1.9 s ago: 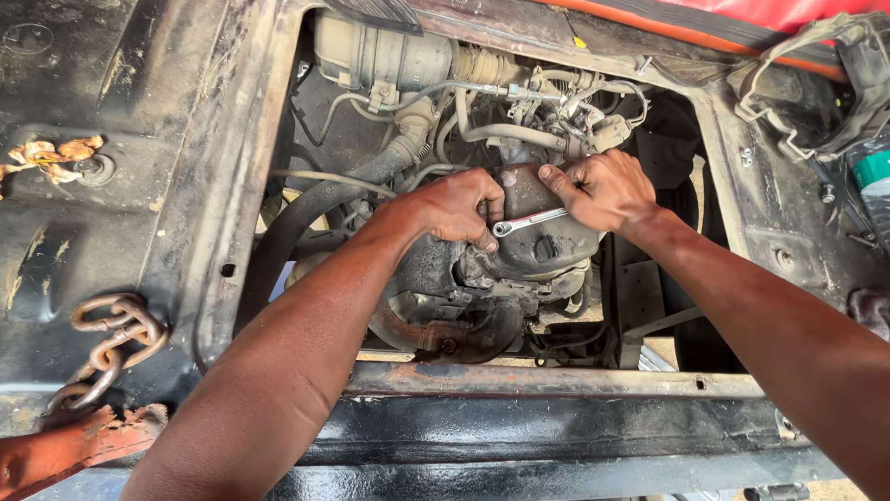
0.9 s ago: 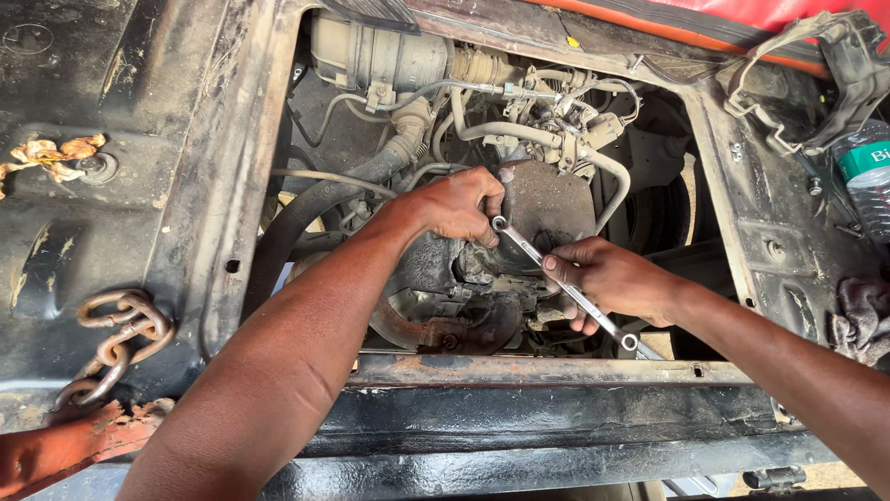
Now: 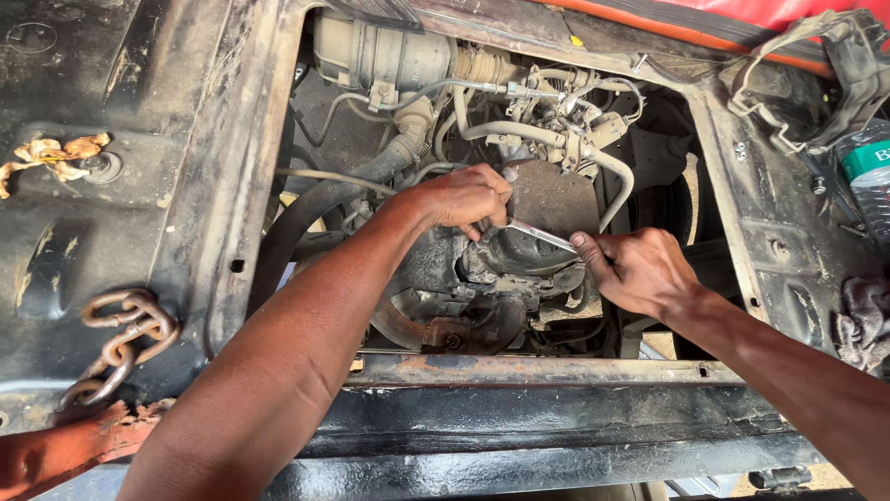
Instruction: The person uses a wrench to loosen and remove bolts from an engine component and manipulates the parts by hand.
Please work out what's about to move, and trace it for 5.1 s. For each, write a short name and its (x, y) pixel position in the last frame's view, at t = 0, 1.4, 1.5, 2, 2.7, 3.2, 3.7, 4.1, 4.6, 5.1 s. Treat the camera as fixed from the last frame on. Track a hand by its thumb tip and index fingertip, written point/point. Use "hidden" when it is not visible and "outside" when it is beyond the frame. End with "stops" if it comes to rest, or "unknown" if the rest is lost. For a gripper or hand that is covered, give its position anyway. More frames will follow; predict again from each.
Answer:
silver ring wrench: (567, 246) (565, 201) (565, 206) (589, 163) (564, 264) (570, 249) (571, 231) (565, 200) (572, 169) (574, 268)
left hand: (503, 223)/(490, 223) (493, 248)/(494, 223) (492, 247)/(491, 226) (497, 246)/(490, 225) (493, 243)/(482, 219) (503, 217)/(493, 219) (498, 222)/(489, 220) (488, 241)/(485, 223) (499, 241)/(493, 226) (501, 238)/(492, 224)
right hand: (579, 244)/(586, 245) (572, 169)/(578, 164) (572, 177)/(582, 178) (586, 132)/(595, 162) (579, 265)/(583, 280) (582, 253)/(603, 271) (584, 223)/(611, 235) (568, 168)/(577, 169) (574, 149)/(584, 196) (555, 248)/(561, 248)

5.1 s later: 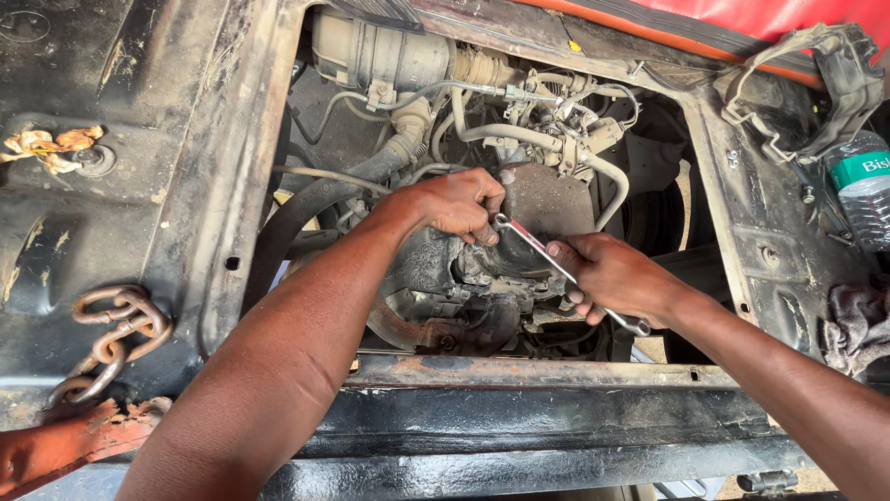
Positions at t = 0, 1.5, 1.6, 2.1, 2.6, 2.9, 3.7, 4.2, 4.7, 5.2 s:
silver ring wrench: (565, 273) (548, 181) (549, 185) (555, 202) (533, 176) (512, 163) (441, 182) (381, 201) (390, 257) (404, 266)
left hand: (493, 241)/(484, 227) (494, 230)/(489, 231) (495, 230)/(493, 227) (498, 223)/(492, 225) (491, 221)/(488, 225) (494, 225)/(489, 228) (483, 229)/(455, 233) (470, 231)/(463, 228) (479, 259)/(459, 249) (491, 232)/(474, 221)
right hand: (547, 252)/(553, 252) (553, 105)/(558, 113) (563, 99)/(570, 116) (603, 165)/(591, 175) (566, 114)/(562, 144) (517, 94)/(541, 120) (396, 153)/(391, 135) (367, 218)/(342, 189) (524, 223)/(486, 196) (449, 273)/(428, 278)

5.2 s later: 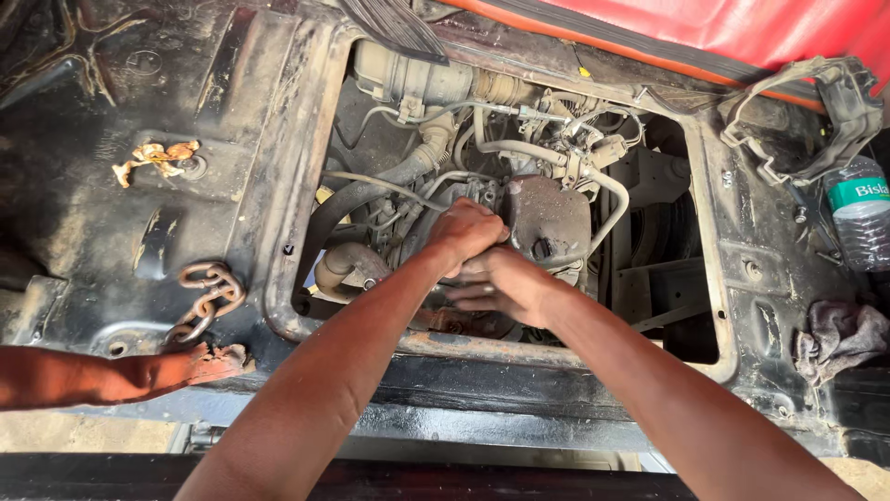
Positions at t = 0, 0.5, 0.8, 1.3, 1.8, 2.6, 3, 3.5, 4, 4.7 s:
silver ring wrench: (429, 254) (440, 262) (477, 277) (473, 273) (465, 281) (546, 265) (550, 268) (565, 238) (556, 211) (535, 186)
left hand: (502, 231)/(490, 220) (486, 218)/(492, 221) (465, 233)/(506, 216) (488, 234)/(496, 222) (463, 229)/(495, 215) (495, 239)/(500, 229) stops
right hand: (464, 261)/(447, 264) (466, 235)/(452, 237) (480, 235)/(475, 246) (481, 227)/(466, 241) (482, 233)/(466, 233) (536, 271)/(545, 263) (570, 299)/(579, 309) (609, 244)/(605, 249) (595, 194)/(590, 207) (559, 141)/(590, 146)

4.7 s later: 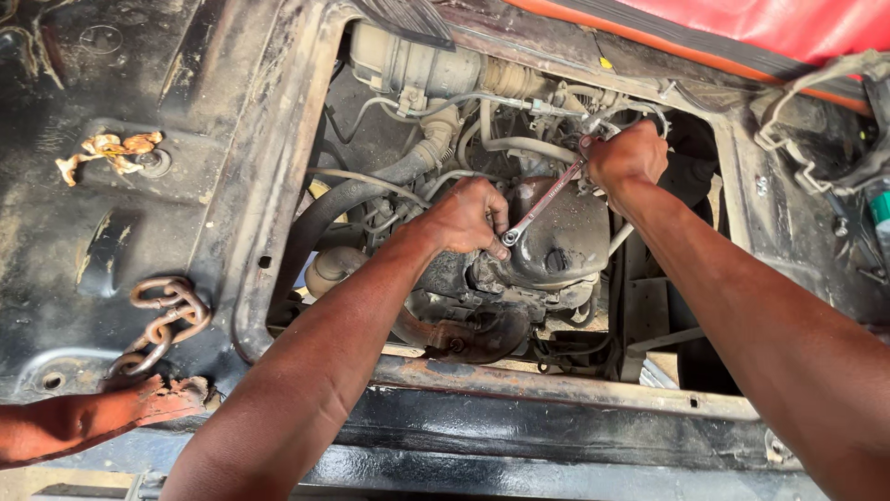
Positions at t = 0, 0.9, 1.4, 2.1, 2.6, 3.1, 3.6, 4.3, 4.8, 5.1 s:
silver ring wrench: (552, 192) (489, 173) (478, 171) (598, 234) (586, 233) (574, 208) (518, 171) (530, 162) (568, 179) (585, 236)
left hand: (503, 259)/(498, 236) (505, 261)/(487, 240) (507, 256)/(505, 229) (515, 254)/(517, 236) (512, 250)/(506, 235) (509, 250)/(497, 235) (509, 256)/(501, 236) (511, 252)/(499, 236) (519, 251)/(505, 226) (513, 253)/(501, 235)
right hand: (582, 142)/(617, 147) (470, 127)/(482, 120) (466, 144)/(462, 152) (621, 227)/(613, 227) (602, 223)/(593, 231) (587, 194)/(582, 201) (508, 137)/(517, 132) (528, 130)/(520, 139) (601, 162)/(598, 162) (614, 228)/(604, 233)

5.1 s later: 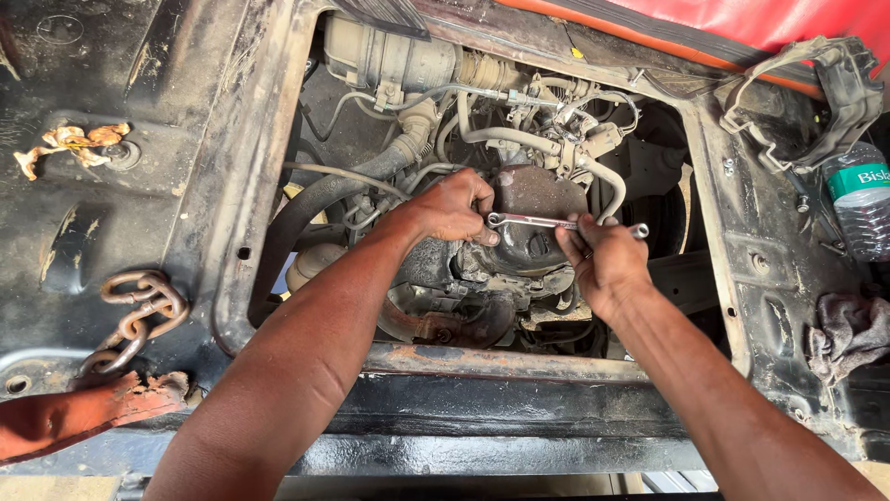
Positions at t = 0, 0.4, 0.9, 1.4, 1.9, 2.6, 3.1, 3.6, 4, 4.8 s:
silver ring wrench: (563, 224) (564, 219) (464, 177) (430, 177) (561, 170) (560, 210) (518, 167) (425, 177) (413, 193) (573, 208)
right hand: (590, 215)/(581, 221) (585, 211)/(569, 213) (437, 149)/(432, 122) (401, 168)/(383, 149) (596, 142)/(592, 138) (594, 199)/(579, 201) (528, 122)/(546, 122) (409, 167)/(384, 158) (390, 180)/(364, 167) (604, 203)/(596, 191)

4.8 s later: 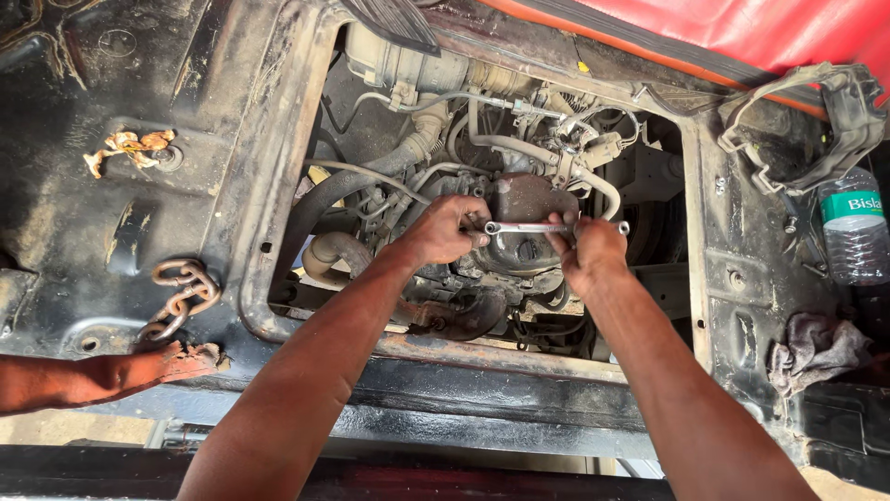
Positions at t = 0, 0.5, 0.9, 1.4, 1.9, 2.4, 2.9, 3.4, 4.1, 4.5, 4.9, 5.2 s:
silver ring wrench: (553, 227) (533, 200) (418, 193) (421, 185) (567, 212) (546, 246) (544, 251) (503, 179) (404, 218) (401, 238) (448, 178) (556, 213)
left hand: (485, 242)/(484, 234) (485, 246)/(479, 236) (472, 247)/(470, 226) (488, 250)/(469, 217) (484, 248)/(483, 234) (489, 245)/(469, 235) (486, 242)/(466, 232) (485, 253)/(463, 240) (484, 215)/(468, 212) (453, 212)/(436, 223) (473, 248)/(475, 232) (483, 251)/(481, 234)
right hand: (580, 226)/(575, 214) (562, 176)/(558, 174) (405, 186)/(387, 173) (404, 176)/(387, 167) (595, 192)/(589, 184) (567, 248)/(574, 240) (566, 253)/(573, 248) (501, 153)/(504, 153) (424, 233)/(396, 226) (411, 254)/(386, 247) (451, 167)/(432, 132) (580, 200)/(578, 199)

